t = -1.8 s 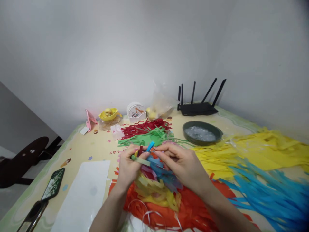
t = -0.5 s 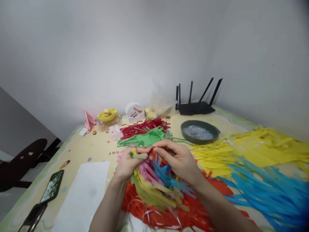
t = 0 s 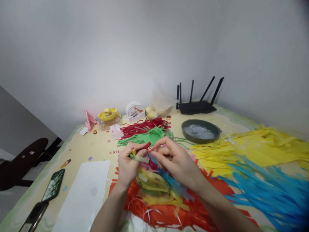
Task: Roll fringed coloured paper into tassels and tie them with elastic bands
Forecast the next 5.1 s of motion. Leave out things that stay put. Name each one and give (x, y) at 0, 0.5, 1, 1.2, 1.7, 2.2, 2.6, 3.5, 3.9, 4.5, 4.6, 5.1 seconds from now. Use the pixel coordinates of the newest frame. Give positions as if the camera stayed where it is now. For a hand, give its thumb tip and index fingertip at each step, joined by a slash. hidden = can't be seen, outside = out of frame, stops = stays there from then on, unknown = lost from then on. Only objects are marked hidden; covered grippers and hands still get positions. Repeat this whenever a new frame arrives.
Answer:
thin white ribbon: (150, 213) (151, 213) (153, 212) (152, 212) (151, 213) (152, 212) (153, 212) (153, 211) (172, 149) (151, 213) stops
left hand: (147, 151)/(147, 145) (153, 155)/(157, 154) (160, 158)/(159, 164) (161, 160)/(157, 168) (146, 148)/(148, 146) (146, 149)/(147, 142) (147, 149)/(148, 142) (154, 155)/(157, 154) (154, 158)/(159, 156) (152, 154)/(151, 150) (147, 150)/(145, 145) (143, 146)/(142, 143)
right hand: (152, 151)/(154, 150) (154, 147)/(155, 151) (154, 148)/(153, 151) (152, 151)/(151, 154) (159, 145)/(153, 146) (155, 150)/(155, 147) (155, 150)/(156, 147) (155, 150)/(153, 147) (186, 132)/(187, 133) (157, 144)/(156, 146) (158, 144)/(154, 144) (155, 151)/(146, 149)

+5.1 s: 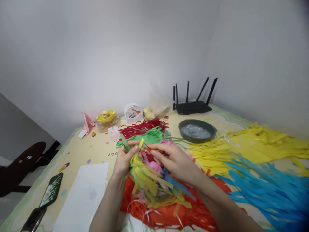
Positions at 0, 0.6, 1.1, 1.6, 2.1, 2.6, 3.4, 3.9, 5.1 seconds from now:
bunch of multicoloured paper tassels: (151, 175) (151, 176) (155, 178) (156, 184) (153, 182) (152, 181) (153, 181) (154, 180) (165, 194)
thin white ribbon: (150, 212) (149, 211) (150, 212) (149, 213) (149, 213) (150, 212) (151, 212) (156, 146) (263, 145)
left hand: (140, 147)/(139, 144) (142, 149)/(142, 147) (149, 154)/(148, 155) (148, 157)/(157, 157) (146, 153)/(145, 149) (142, 151)/(142, 146) (148, 153)/(147, 151) (147, 151)/(150, 151) (78, 196)/(77, 199)
right hand: (152, 151)/(143, 150) (151, 151)/(144, 143) (151, 148)/(151, 151) (148, 156)/(143, 156) (153, 147)/(152, 147) (149, 152)/(152, 155) (150, 150)/(148, 147) (161, 123)/(163, 123) outside/(278, 62)

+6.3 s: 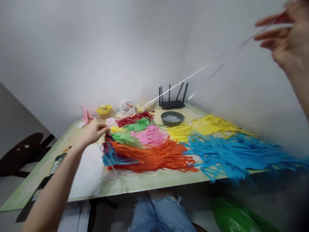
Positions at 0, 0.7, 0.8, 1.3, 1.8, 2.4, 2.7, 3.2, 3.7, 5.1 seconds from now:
bunch of multicoloured paper tassels: (118, 148) (89, 156) (96, 156) (136, 162) (152, 149) (153, 140) (157, 158) (149, 150) (138, 173) hidden
thin white ribbon: (179, 84) (99, 148) (104, 161) (137, 144) (122, 139) (99, 159) (123, 147) (121, 139) (138, 164) hidden
left hand: (110, 129)/(107, 134) (88, 144)/(89, 144) unknown

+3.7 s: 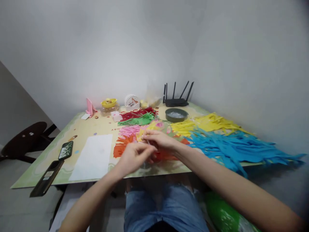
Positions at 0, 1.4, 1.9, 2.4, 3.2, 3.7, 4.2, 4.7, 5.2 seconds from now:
bunch of multicoloured paper tassels: (151, 155) hidden outside outside (77, 152) (100, 153) (112, 154) (119, 154) (119, 161)
thin white ribbon: (151, 147) hidden (246, 226) (136, 192) (142, 83) (164, 45) (144, 133) (139, 144) (140, 144)

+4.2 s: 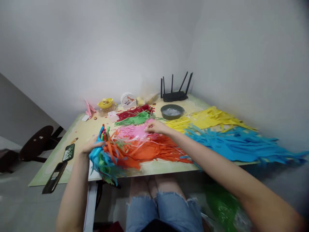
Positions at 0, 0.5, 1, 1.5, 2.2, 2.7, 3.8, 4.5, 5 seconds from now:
bunch of multicoloured paper tassels: (96, 165) (106, 161) (107, 167) (104, 159) (102, 147) (120, 141) (128, 148) (102, 137) (103, 144)
thin white ribbon: (133, 137) (130, 147) (130, 147) (129, 114) (105, 113) (125, 107) (125, 127) hidden hidden
right hand: (144, 131)/(147, 133) (144, 148)/(144, 146) (144, 144)/(146, 142) (134, 110)/(135, 111) (112, 108)/(113, 111) (128, 93)/(129, 96) (124, 126)/(125, 130) (100, 133)/(96, 129) (101, 137)/(103, 135)

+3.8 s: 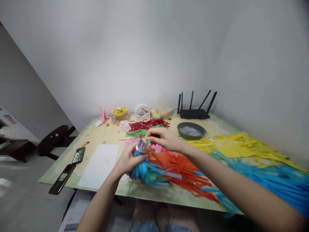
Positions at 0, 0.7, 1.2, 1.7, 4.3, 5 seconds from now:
bunch of multicoloured paper tassels: (146, 166) (115, 146) (114, 152) (117, 147) stops
flat white cardboard package: hidden hidden hidden (77, 228) (170, 216) (154, 205)
left hand: (149, 157)/(149, 148) (111, 132)/(111, 131) (82, 177)/(80, 173) (88, 231)/(82, 226) (144, 187)/(144, 188) (135, 186)/(139, 187)
right hand: (143, 141)/(144, 145) (114, 141)/(110, 136) (113, 144)/(115, 142) (112, 131)/(112, 131) (183, 195)/(175, 198) (169, 196)/(168, 208)

